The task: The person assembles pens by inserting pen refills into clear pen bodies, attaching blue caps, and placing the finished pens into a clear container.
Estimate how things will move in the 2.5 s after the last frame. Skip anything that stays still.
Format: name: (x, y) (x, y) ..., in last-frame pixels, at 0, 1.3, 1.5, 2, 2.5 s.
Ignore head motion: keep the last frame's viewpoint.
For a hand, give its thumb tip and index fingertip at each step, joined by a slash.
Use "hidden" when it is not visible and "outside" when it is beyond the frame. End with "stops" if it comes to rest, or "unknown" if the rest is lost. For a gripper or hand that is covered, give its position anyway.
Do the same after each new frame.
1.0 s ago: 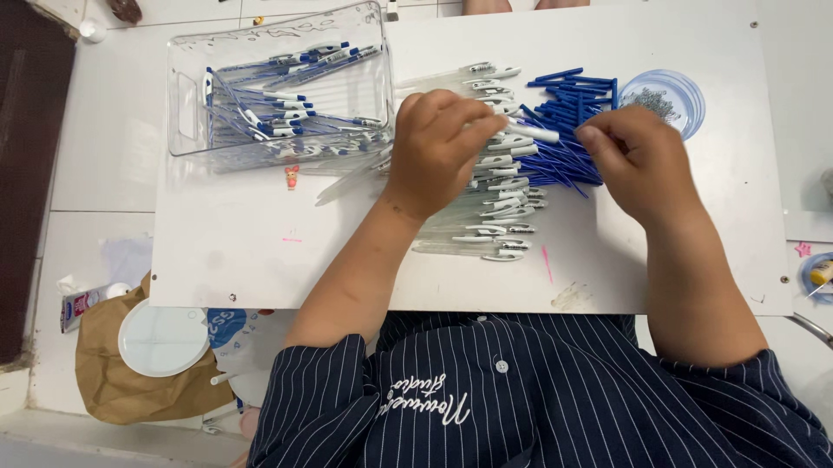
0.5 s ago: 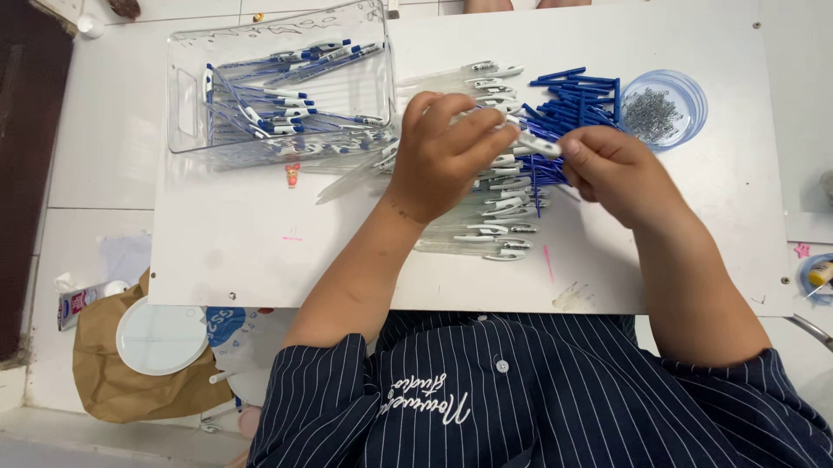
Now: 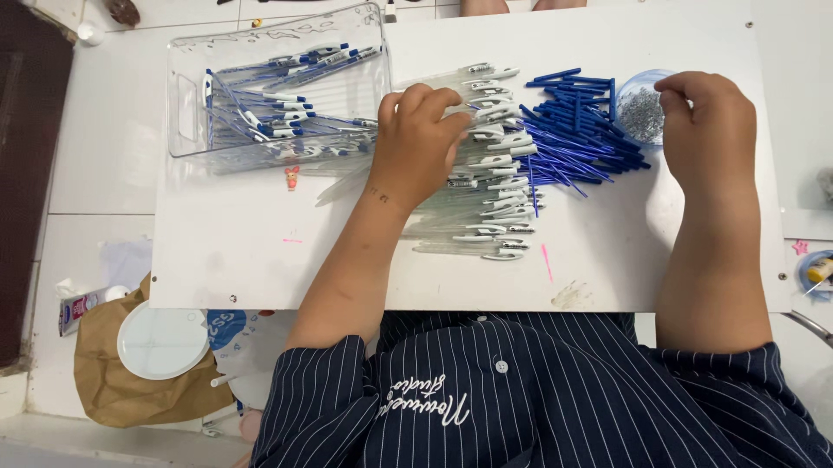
clear pen body with white clip: (474, 131) (526, 136) (528, 152) (532, 151) (479, 112)
left hand: (454, 135)/(467, 125) (503, 145)/(530, 114) (500, 155)/(532, 130) (501, 152)/(521, 144) (456, 122)/(477, 104)
right hand: (673, 95)/(657, 86) (574, 143)/(565, 124) (559, 151)/(554, 141) (571, 139)/(571, 156) (646, 99)/(646, 119)

